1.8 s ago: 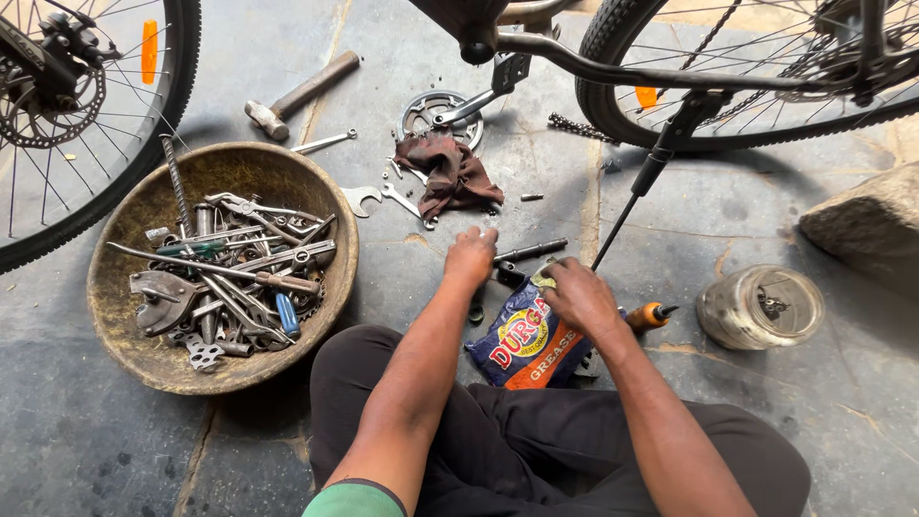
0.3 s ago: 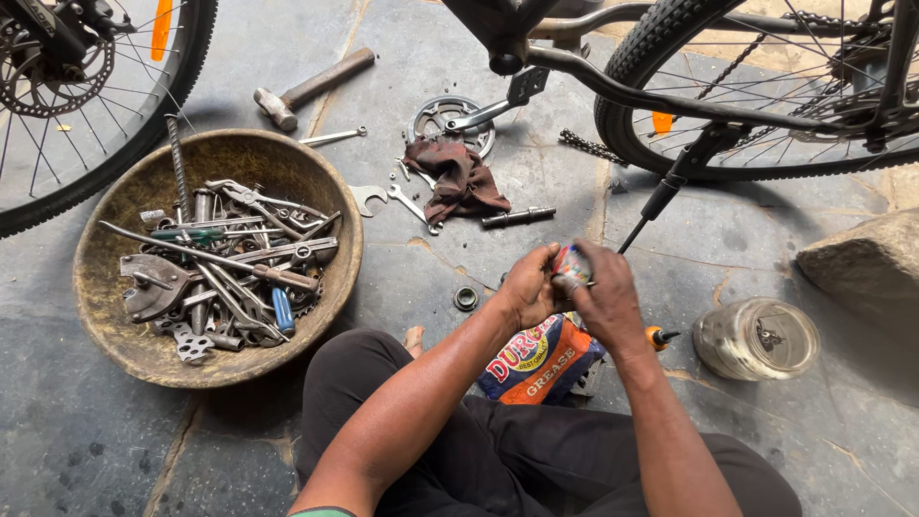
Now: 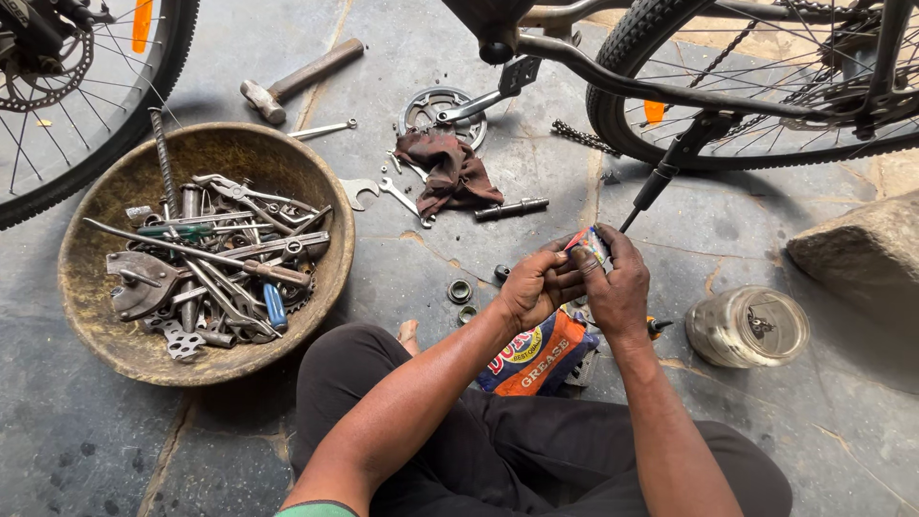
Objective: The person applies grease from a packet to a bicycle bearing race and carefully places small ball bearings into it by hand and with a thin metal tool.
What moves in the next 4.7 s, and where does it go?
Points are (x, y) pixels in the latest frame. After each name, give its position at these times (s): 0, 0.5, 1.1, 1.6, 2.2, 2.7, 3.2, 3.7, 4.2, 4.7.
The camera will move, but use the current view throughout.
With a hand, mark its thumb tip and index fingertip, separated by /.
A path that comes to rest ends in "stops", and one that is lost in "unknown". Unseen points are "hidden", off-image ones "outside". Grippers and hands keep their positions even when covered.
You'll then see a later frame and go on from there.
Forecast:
left hand: (559, 256)/(579, 240) (574, 257)/(590, 245) (568, 251)/(587, 246) (565, 243)/(583, 248) (553, 237)/(575, 242) (570, 251)/(586, 240) (558, 242)/(589, 253) (562, 253)/(586, 232) (561, 266)/(588, 231) (559, 256)/(578, 231)
right hand: (578, 249)/(600, 228) (581, 244)/(598, 231) (579, 248)/(590, 231) (570, 268)/(575, 243) (576, 289)/(579, 235) (579, 278)/(595, 233) (582, 277)/(591, 221) (584, 271)/(602, 220) (590, 266)/(599, 225) (587, 273)/(594, 224)

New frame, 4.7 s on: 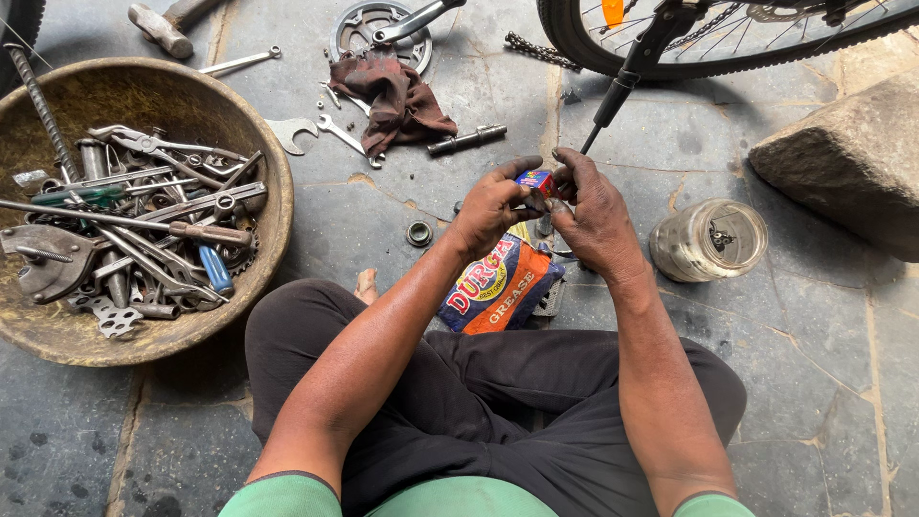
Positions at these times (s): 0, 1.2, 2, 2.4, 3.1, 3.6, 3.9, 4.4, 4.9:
small colourful cardboard box: (536, 182) (550, 199) (547, 196) (542, 190) (544, 186) (538, 192) stops
left hand: (524, 190)/(543, 162) (542, 219)/(549, 166) (538, 216)/(546, 175) (536, 212)/(539, 170) (540, 212)/(540, 161) (540, 209)/(534, 158) (538, 210)/(536, 155) (537, 213)/(535, 155) (548, 212)/(541, 166)
right hand: (555, 206)/(560, 151) (554, 205)/(573, 155) (579, 200)/(559, 185) (573, 211)/(557, 198) (548, 206)/(557, 193) (556, 200)/(549, 172) (559, 200)/(553, 177) (562, 204)/(565, 197) (569, 187)/(572, 178)

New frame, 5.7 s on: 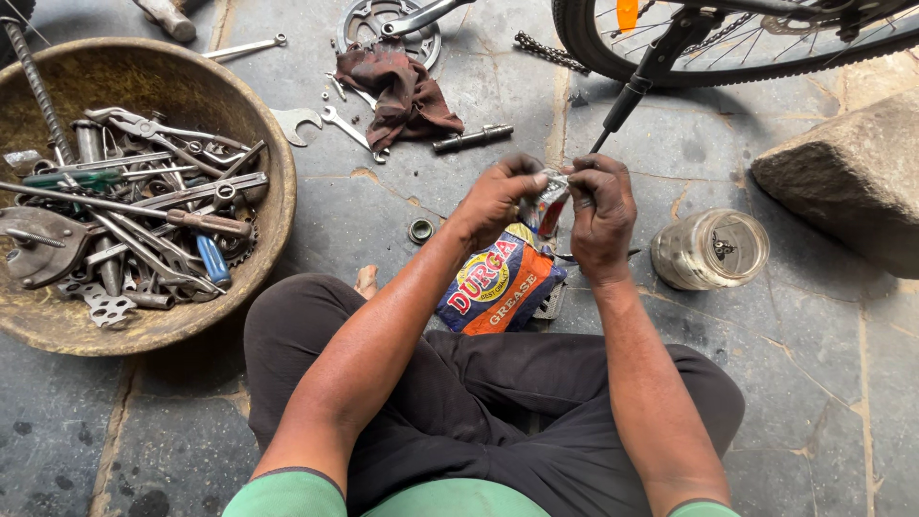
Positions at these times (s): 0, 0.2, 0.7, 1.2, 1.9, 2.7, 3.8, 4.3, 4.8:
small colourful cardboard box: (547, 208) (534, 201) (512, 203) (541, 195) (537, 198) stops
clear plastic packet of ball bearings: (553, 185) (537, 176) (493, 150) (492, 158) (497, 192) (502, 197) (507, 188) (377, 109) (310, 81)
left hand: (545, 176)/(545, 175) (527, 168)/(527, 167) (478, 140)/(477, 137) (486, 150)/(485, 141) (499, 166)/(492, 165) (504, 164)/(500, 172) (506, 164)/(506, 163) (361, 74)/(377, 81) (282, 37)/(301, 43)
right hand: (572, 182)/(576, 176) (545, 190)/(567, 163) (522, 213)/(527, 180) (549, 197)/(555, 180) (522, 200)/(532, 191) (802, 236)/(823, 236) (692, 215)/(692, 203) (645, 208)/(647, 190) (534, 223)/(534, 205)

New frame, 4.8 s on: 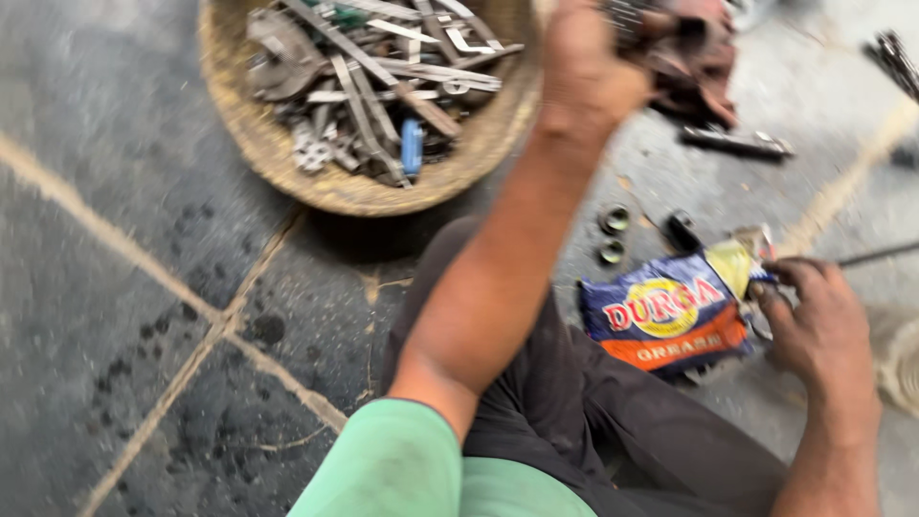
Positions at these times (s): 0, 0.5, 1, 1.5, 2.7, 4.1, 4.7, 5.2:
clear plastic packet of ball bearings: (626, 17) outside outside outside (659, 172) hidden (718, 125) (708, 142)
blue-handled screwdriver: (412, 139) (412, 139) (444, 135) (548, 147) (782, 284) hidden (790, 253) (819, 266)
dirty maroon rag: (695, 65) (695, 65) (695, 65) (695, 65) (695, 65) (695, 65) (714, 52) (715, 68)
left hand: outside outside outside outside (651, 164)/(648, 156) (676, 165)/(667, 159) (734, 128)/(735, 117) (715, 146)/(714, 137)
right hand: (760, 291)/(774, 271) (463, 169)/(461, 142) (436, 180)/(447, 157) (570, 209)/(600, 204) (770, 343)/(799, 317) (711, 162)/(711, 162) (754, 315)/(762, 294) (795, 318)/(825, 289)

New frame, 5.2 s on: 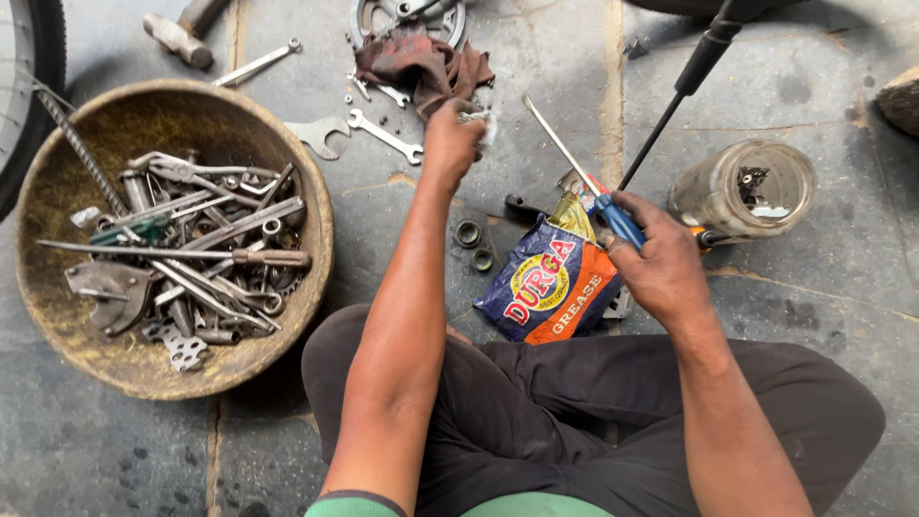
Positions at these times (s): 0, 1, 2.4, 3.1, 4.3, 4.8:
clear plastic packet of ball bearings: (478, 125) (484, 166) (579, 212) (562, 220) (569, 229) (578, 227)
blue-handled screwdriver: (592, 187) (501, 169) (668, 201) stops
left hand: (484, 125)/(480, 117) (473, 155)/(475, 153) (580, 216)/(585, 191) (580, 222)/(583, 210) (568, 233)/(569, 215) (575, 238)/(576, 208)
right hand: (611, 238)/(618, 196) (541, 170)/(540, 169) (606, 227)/(598, 216) (696, 174)/(690, 169) (582, 211)/(561, 204) (586, 208)/(566, 199)

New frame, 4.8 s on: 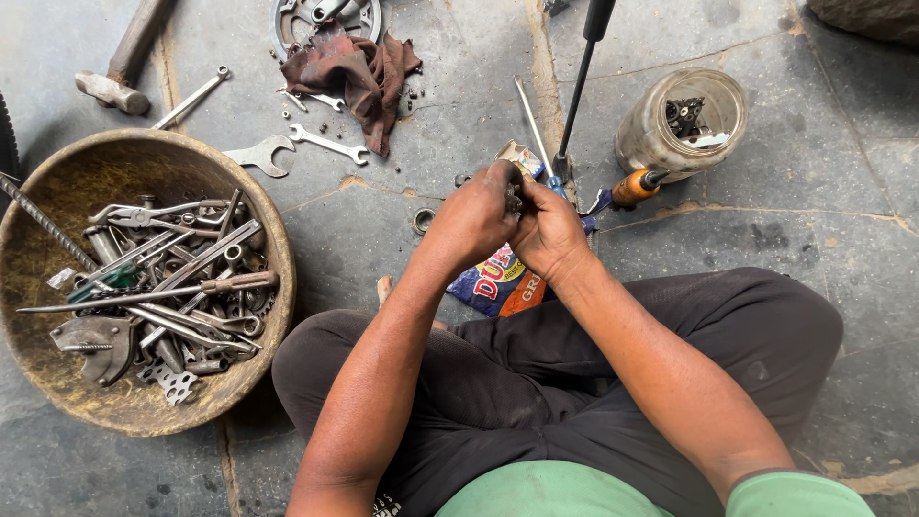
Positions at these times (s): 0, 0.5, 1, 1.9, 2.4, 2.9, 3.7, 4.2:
clear plastic packet of ball bearings: (513, 197) (508, 193) (514, 197) (516, 195) (517, 195) (517, 195) (478, 163) (494, 170)
handful of small steel ball bearings: hidden hidden hidden (522, 204) (523, 204) (525, 202) (540, 187) (518, 198)
left hand: (511, 208)/(507, 179) (503, 206)/(514, 178) (501, 205)/(510, 170) (509, 202)/(510, 175) (507, 197)/(511, 178) (511, 205)/(517, 175) (474, 149)/(476, 136) (484, 162)/(494, 149)
right hand: (529, 177)/(508, 172) (538, 173)/(515, 172) (537, 174)/(516, 172) (537, 173)/(516, 168) (537, 171)/(517, 169) (541, 168)/(523, 170) (556, 152)/(529, 163) (524, 168)/(512, 175)

